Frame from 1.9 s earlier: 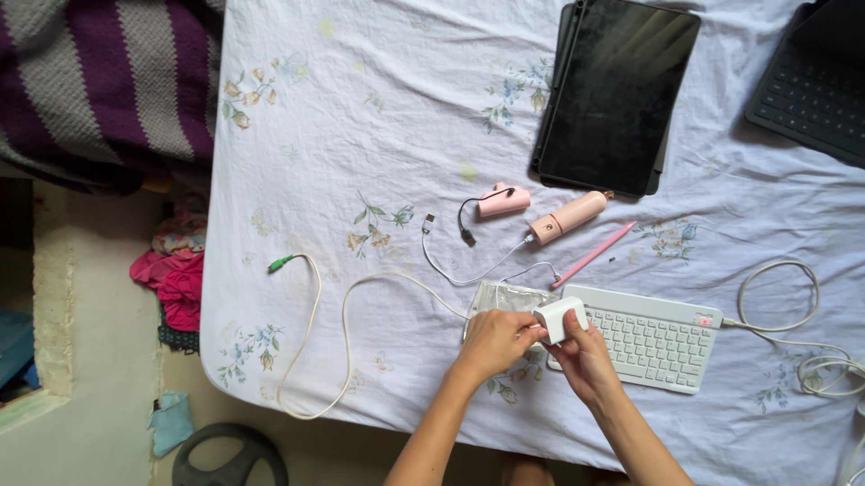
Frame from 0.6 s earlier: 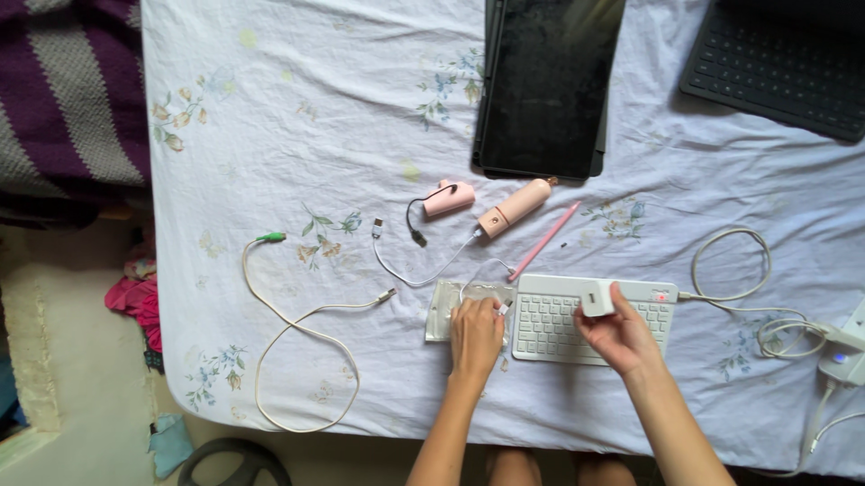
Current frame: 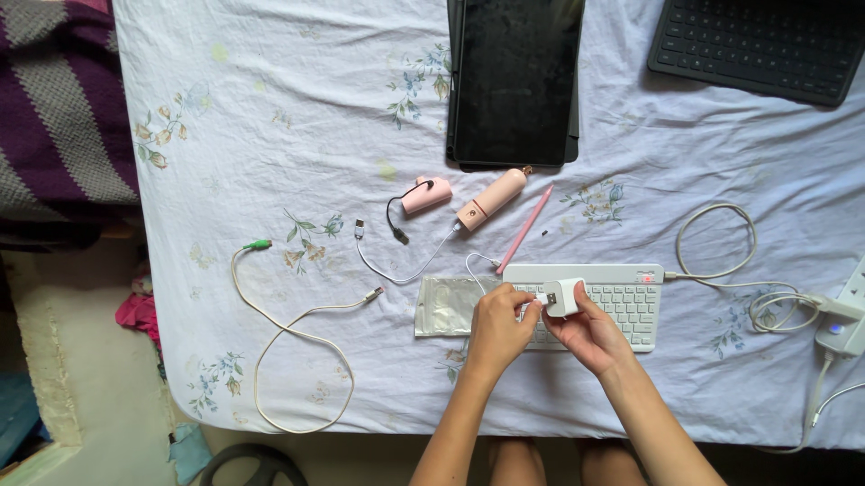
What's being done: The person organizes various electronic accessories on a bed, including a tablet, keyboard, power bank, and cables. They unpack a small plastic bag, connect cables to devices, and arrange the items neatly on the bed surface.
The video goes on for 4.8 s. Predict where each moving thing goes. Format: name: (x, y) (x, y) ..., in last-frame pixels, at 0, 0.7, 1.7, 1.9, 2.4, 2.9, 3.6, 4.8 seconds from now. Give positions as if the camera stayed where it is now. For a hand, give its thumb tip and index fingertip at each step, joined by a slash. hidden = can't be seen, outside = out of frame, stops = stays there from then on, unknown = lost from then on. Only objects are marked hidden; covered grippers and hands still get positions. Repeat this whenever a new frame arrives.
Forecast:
large white USB charger: (564, 297) (578, 298) (573, 292) (576, 291) (588, 290) (604, 281) (513, 236) outside
pink stylus pen: (526, 229) (526, 229) (526, 229) (526, 229) (526, 229) (526, 229) (531, 202) (806, 206)
thin white stylus charging cable: (470, 267) (477, 270) (484, 277) (489, 279) (482, 277) (490, 279) hidden (751, 202)
white power strip: (847, 313) (847, 313) (847, 313) (847, 313) (847, 313) (847, 313) (847, 313) outside
left hand: (539, 301)/(534, 296) (555, 302)/(549, 301) (553, 309)/(562, 296) (561, 309)/(564, 302) (575, 318)/(563, 301) (614, 313)/(607, 268) (502, 248)/(505, 226) outside
right hand: (584, 285)/(561, 285) (596, 291)/(570, 288) (587, 273)/(579, 278) (583, 275)/(576, 279) (592, 280)/(582, 283) (651, 297)/(629, 287) (601, 317)/(587, 305) outside

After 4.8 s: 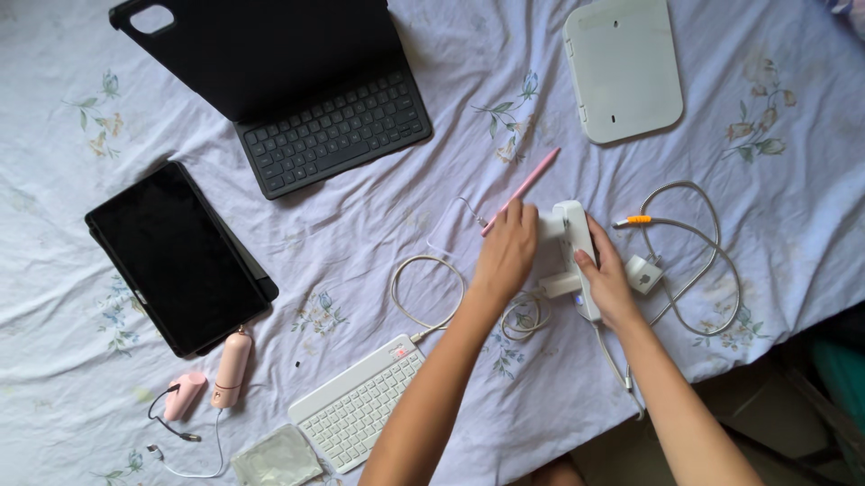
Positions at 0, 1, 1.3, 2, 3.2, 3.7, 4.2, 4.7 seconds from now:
large white USB charger: (549, 228) (551, 227) (551, 230) (513, 244) stops
peach-pink cylindrical device: (231, 370) (231, 370) (231, 370) (231, 370) (231, 370) (230, 360) (240, 367) (339, 300)
short white USB cable: (203, 475) (203, 475) (203, 475) (203, 475) (203, 475) (194, 477) outside (258, 428)
left hand: (524, 232)/(527, 217) (530, 244)/(535, 221) (530, 247)/(534, 224) (418, 232)/(413, 227) (229, 424)/(228, 412) (211, 406)/(209, 402) (209, 427)/(210, 421) outside
right hand: (574, 251)/(583, 215) (569, 254)/(575, 217) (567, 259)/(572, 219) (568, 259)/(577, 217) (505, 315)/(507, 293) (319, 393)/(314, 373) (248, 366)/(249, 364) (340, 309)/(329, 305)

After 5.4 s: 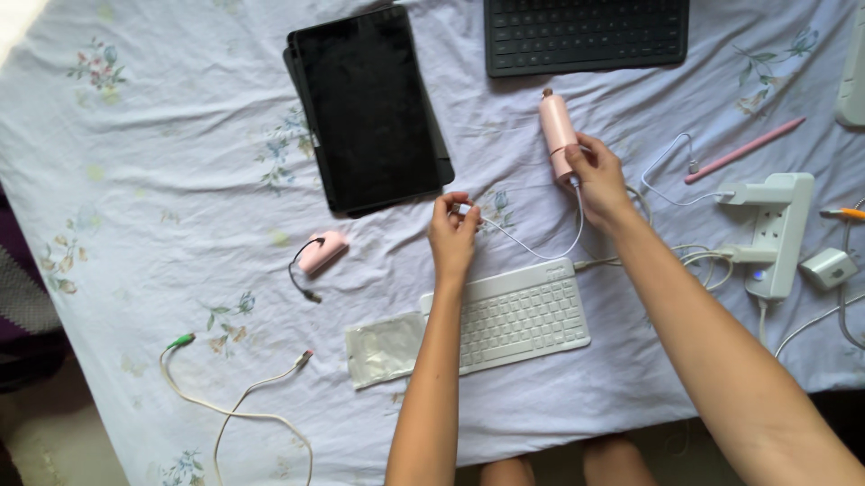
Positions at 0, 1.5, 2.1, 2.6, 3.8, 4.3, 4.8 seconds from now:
small off-white USB charger: (753, 254) (730, 258) hidden hidden (654, 291) (628, 291) (677, 293)
peach-pink cylindrical device: (558, 136) (530, 147) stops
white power strip: (780, 235) (746, 242) (738, 237) (733, 241) (746, 246) stops
coiled cream charging cable: (683, 257) (683, 257) (683, 257) (683, 257) (614, 260) (595, 269) (623, 278)
left hand: (477, 205)/(464, 197) (728, 258)/(731, 249) (738, 265)/(740, 253) (735, 269)/(738, 256) (660, 310)/(657, 276) (622, 310)/(615, 296) (661, 307)/(661, 297)
right hand: (569, 147)/(568, 136) (763, 237)/(759, 234) (770, 217)/(737, 241) (765, 222)/(730, 244) (694, 306)/(694, 286) (651, 293)/(647, 282) (689, 296)/(658, 291)

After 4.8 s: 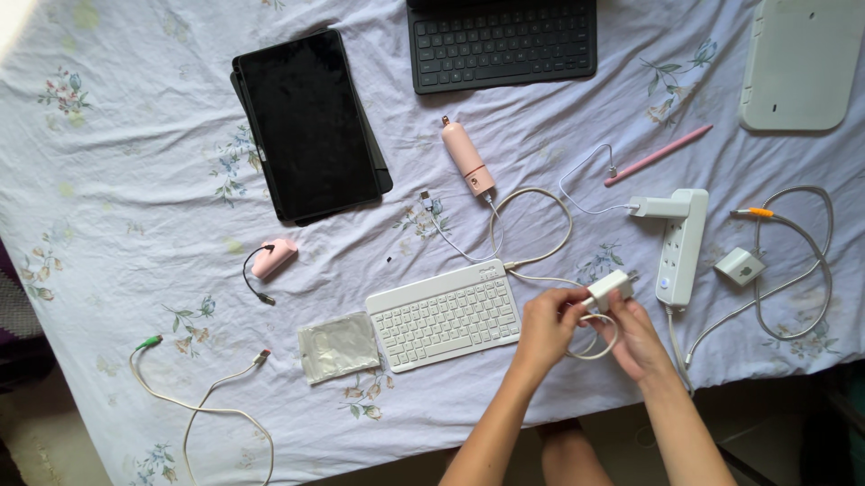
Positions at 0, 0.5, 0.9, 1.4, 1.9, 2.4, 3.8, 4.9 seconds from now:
small off-white USB charger: (610, 289) (625, 271) (696, 242) (603, 271) stops
white wireless keyboard: (443, 316) (443, 316) (443, 316) (443, 316) (437, 315) (445, 328) (166, 219) (192, 178)
coiled cream charging cable: (551, 277) (550, 275) (537, 301) (538, 284) (538, 227) (545, 269) (542, 270) (557, 280)
left hand: (580, 303)/(582, 293) (610, 291)/(609, 293) (567, 338)/(572, 345) (557, 314)/(562, 300) (477, 276)/(465, 255) (493, 278)/(472, 290) (67, 201)/(100, 197) (387, 266)/(386, 250)
right hand: (613, 292)/(590, 288) (640, 273)/(612, 274) (706, 240)/(693, 237) (600, 277)/(629, 257) (500, 271)/(502, 260) (514, 287)/(520, 285) (506, 265)/(505, 265) (519, 273)/(515, 266)

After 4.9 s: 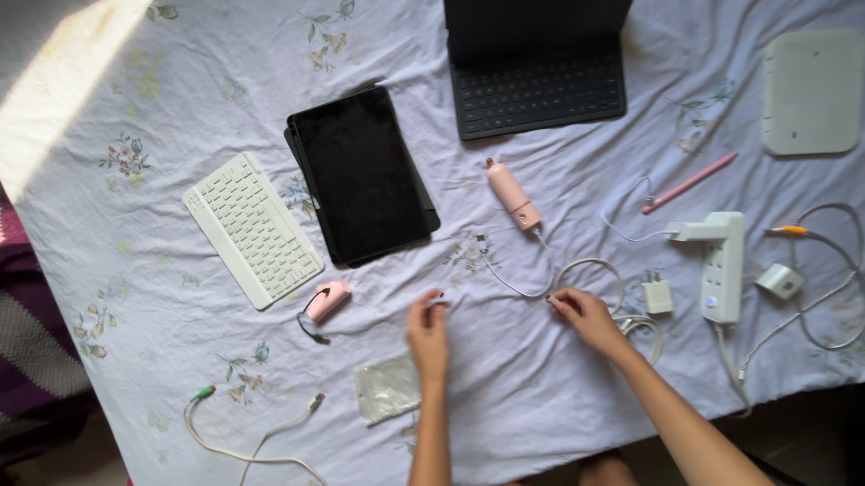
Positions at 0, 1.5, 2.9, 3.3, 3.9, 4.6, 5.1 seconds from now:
small off-white USB charger: (657, 297) (587, 285) (602, 265) (601, 270) (606, 277) (651, 301) (771, 312)
short white USB cable: (527, 294) (531, 293) (546, 247) (551, 254) (549, 277) (553, 276) (633, 281)
coiled cream charging cable: (611, 311) (561, 379) stops
left hand: (439, 305)/(437, 290) (480, 248)/(465, 247) (577, 276)/(570, 277) (591, 277)/(587, 282) (615, 291)/(605, 291) (633, 303)/(625, 267) (791, 317)/(771, 295)
right hand: (560, 303)/(554, 296) (602, 283)/(585, 280) (619, 259)/(599, 264) (617, 264)/(602, 267) (616, 275)/(601, 279) (661, 308)/(651, 295) (779, 307)/(772, 285)

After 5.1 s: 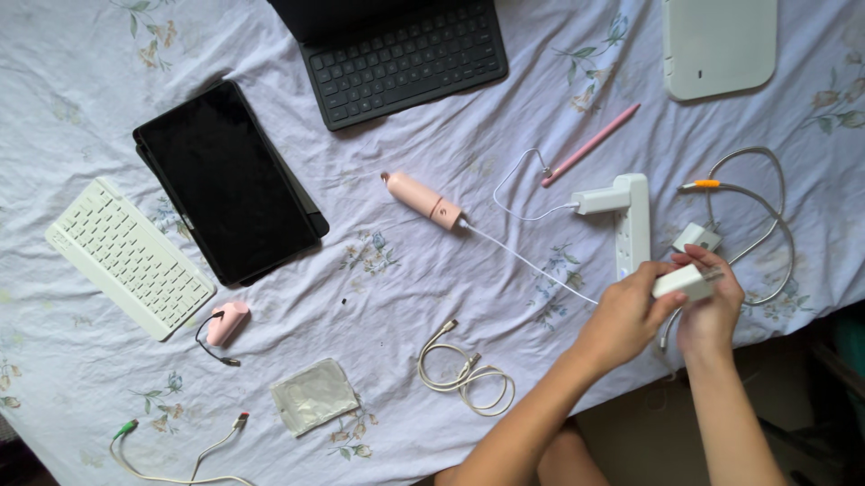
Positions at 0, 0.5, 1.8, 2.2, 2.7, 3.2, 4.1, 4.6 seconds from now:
small off-white USB charger: (681, 283) (597, 230) (601, 223) (602, 221) (603, 216) (596, 218) (589, 226) (595, 217)
short white USB cable: (534, 266) (525, 249) (505, 251) (503, 251) (504, 247) (501, 249) (491, 256) (527, 273)
white power strip: (632, 229) (634, 232) (619, 236) (618, 237) (620, 236) (620, 236) (612, 244) (619, 235)
left hand: (683, 297)/(669, 271) (585, 245)/(586, 226) (589, 231)/(590, 223) (590, 232)/(591, 221) (592, 226)/(596, 219) (574, 226)/(563, 218) (580, 224)/(561, 211) (502, 285)/(499, 271)
right hand: (696, 273)/(691, 249) (636, 234)/(646, 203) (622, 237)/(634, 204) (619, 236)/(632, 204) (621, 237)/(637, 206) (626, 238)/(635, 205) (615, 242)/(624, 217) (681, 267)/(714, 244)

